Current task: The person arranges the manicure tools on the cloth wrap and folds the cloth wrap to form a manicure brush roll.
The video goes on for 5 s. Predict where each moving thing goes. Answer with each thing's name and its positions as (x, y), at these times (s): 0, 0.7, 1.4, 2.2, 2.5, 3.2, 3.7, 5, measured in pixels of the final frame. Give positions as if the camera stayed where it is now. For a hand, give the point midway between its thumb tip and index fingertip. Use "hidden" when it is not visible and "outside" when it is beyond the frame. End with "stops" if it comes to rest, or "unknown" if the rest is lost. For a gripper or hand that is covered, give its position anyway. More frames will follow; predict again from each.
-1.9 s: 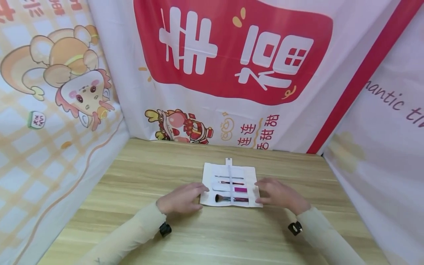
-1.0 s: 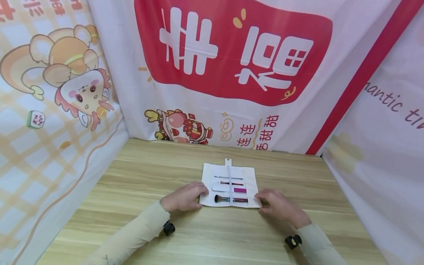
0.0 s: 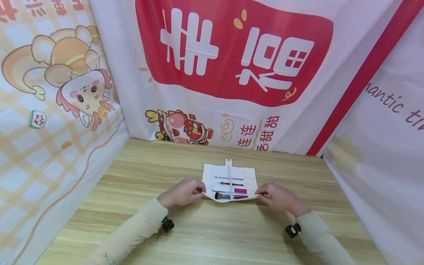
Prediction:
left hand: (202, 195) (201, 189) (201, 183) (200, 183) (204, 184) (205, 191) (205, 188) (204, 174)
right hand: (253, 196) (254, 190) (255, 188) (253, 187) (251, 186) (250, 193) (250, 189) (250, 177)

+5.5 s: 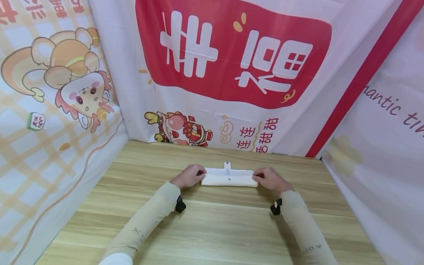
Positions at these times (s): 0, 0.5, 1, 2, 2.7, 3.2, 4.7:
left hand: (203, 175) (206, 175) (217, 179) stops
right hand: (249, 177) (249, 177) (249, 178) (229, 167) (227, 165) (227, 168) (227, 178)

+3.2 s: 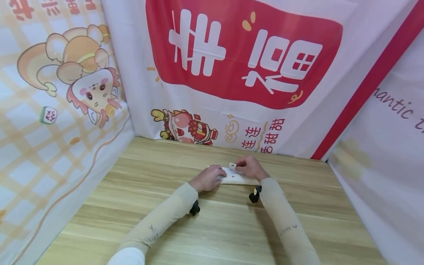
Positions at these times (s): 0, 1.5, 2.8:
right hand: (231, 167) (231, 177) (229, 180)

